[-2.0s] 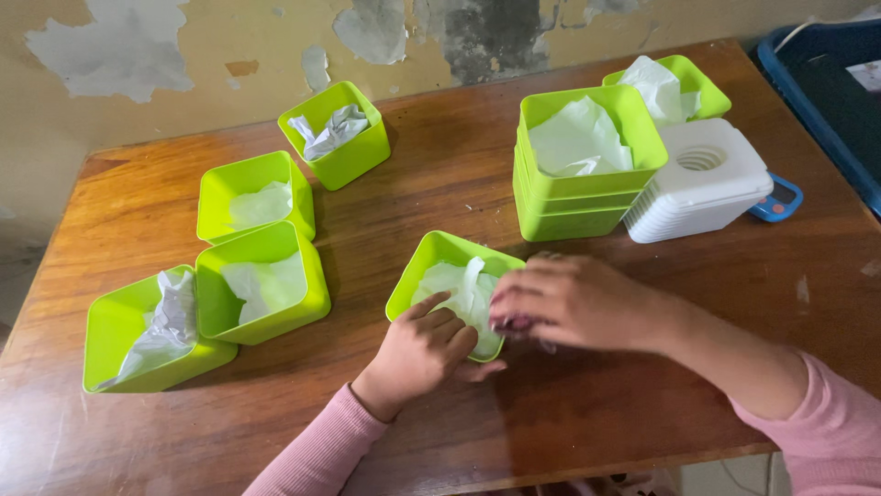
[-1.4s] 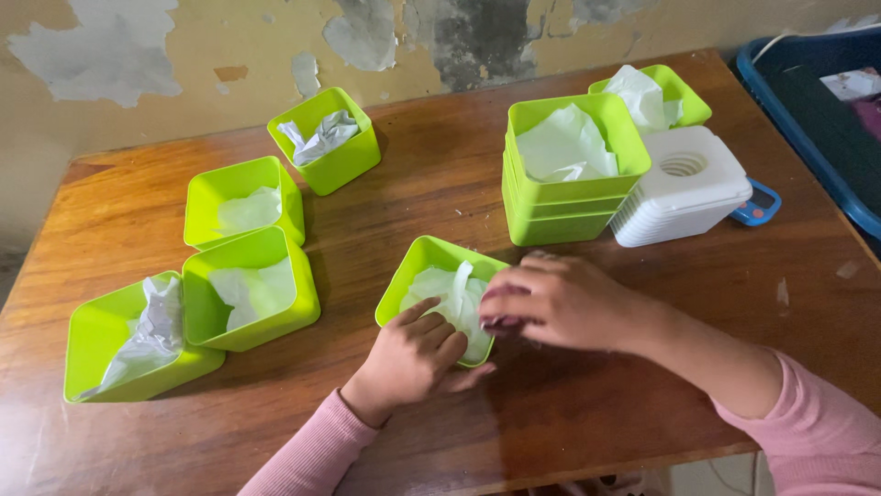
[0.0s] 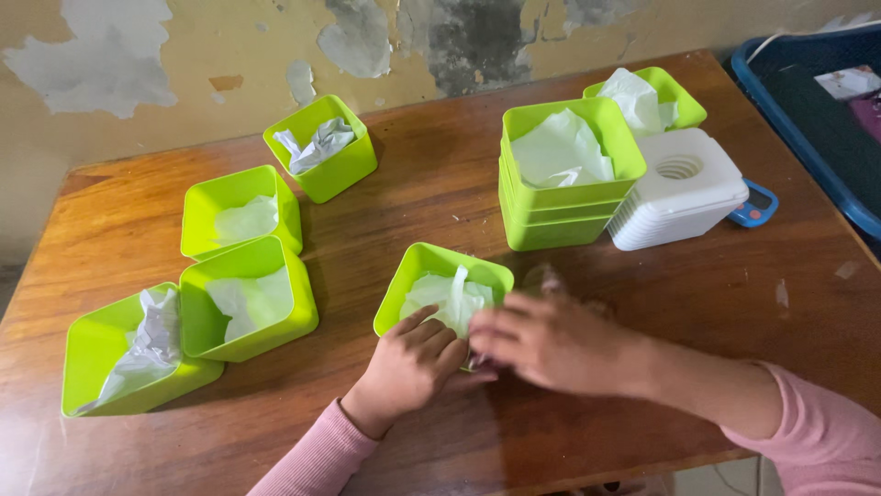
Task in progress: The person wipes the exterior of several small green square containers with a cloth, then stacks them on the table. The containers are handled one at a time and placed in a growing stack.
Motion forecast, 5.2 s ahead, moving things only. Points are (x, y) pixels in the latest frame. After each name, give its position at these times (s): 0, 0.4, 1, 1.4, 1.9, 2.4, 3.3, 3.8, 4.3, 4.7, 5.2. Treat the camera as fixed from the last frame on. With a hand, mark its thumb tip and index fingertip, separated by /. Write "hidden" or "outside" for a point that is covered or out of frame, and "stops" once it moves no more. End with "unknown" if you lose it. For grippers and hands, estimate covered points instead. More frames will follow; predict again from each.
maroon patterned cloth: (496, 358) (505, 303) (503, 298) (509, 301) (501, 319) (500, 327) (488, 346) (496, 322) (490, 329) (510, 287) (529, 296)
left hand: (488, 374)/(456, 355) (492, 375)/(449, 357) (489, 374)/(449, 355) (491, 379)/(447, 357) (488, 373)/(448, 355) (473, 357)/(451, 348) (466, 364)/(442, 342) (463, 358)/(450, 331) (466, 362)/(434, 350) (468, 365)/(429, 358) (473, 377)/(429, 367)
right hand: (508, 356)/(481, 338) (516, 314)/(490, 292) (514, 320)/(486, 302) (514, 312)/(488, 293) (501, 319)/(477, 302) (481, 330)/(470, 307) (490, 380)/(478, 335) (488, 350)/(480, 317) (487, 353)/(475, 321) (499, 296)/(492, 266) (513, 271)/(494, 247)

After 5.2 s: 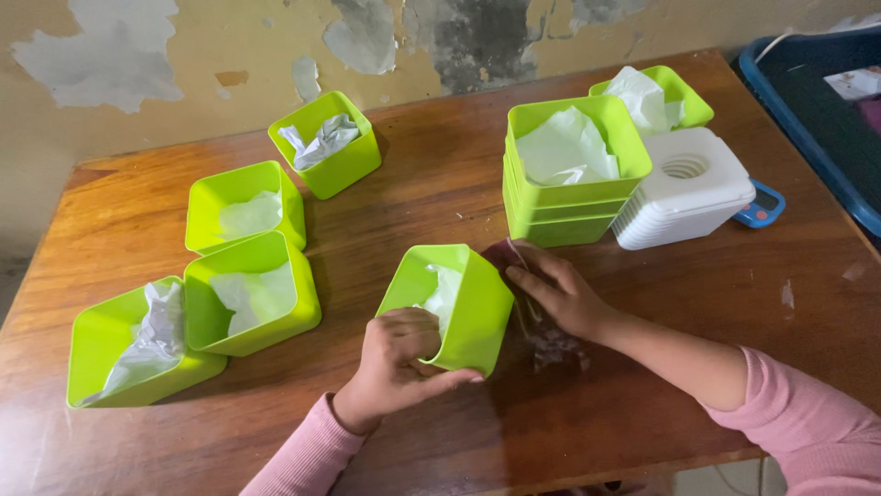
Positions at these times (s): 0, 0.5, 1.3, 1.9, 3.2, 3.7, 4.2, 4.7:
green square container with white paper: (446, 309) (485, 226) (591, 92) (613, 111) (606, 127) (605, 124) (601, 123) (592, 136)
green square container with white paper: (655, 99) (655, 99) (655, 99) (655, 99) (655, 99) (655, 99) (655, 99) (684, 97)
maroon patterned cloth: (530, 296) (628, 269) (802, 149) (759, 174) (752, 181) (758, 197) stops
left hand: (473, 375)/(430, 365) (491, 332)/(451, 309) (584, 190)/(592, 162) (598, 164)/(586, 148) (545, 132)/(555, 122) (564, 179)/(524, 55) (566, 197)/(528, 60) (566, 204)/(529, 90)
right hand: (514, 270)/(495, 247) (640, 260)/(582, 202) (789, 101)/(803, 65) (724, 137)/(717, 121) (722, 137)/(712, 123) (724, 141)/(710, 124) (716, 147)/(710, 124) (713, 130)/(719, 121)

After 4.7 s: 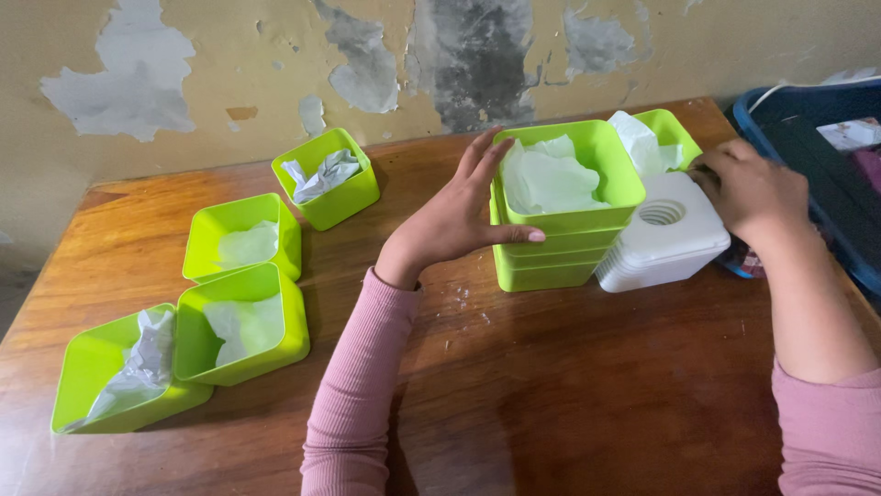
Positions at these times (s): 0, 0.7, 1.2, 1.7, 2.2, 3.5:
green square container with white paper: (661, 143) (686, 67) (494, 249) (380, 329) (374, 321) (362, 308)
maroon patterned cloth: (736, 241) (743, 168) (650, 308) (505, 328) (480, 296) (419, 287)
left hand: (539, 246)/(507, 133) (521, 274)/(491, 130) (409, 392)/(320, 230) (417, 392)/(328, 281) (383, 355)/(333, 294) (365, 328)/(338, 306)
right hand: (693, 174)/(700, 165) (776, 130)/(783, 123) (641, 281)/(648, 257) (477, 317)/(477, 302) (478, 294)/(484, 258) (413, 294)/(405, 274)

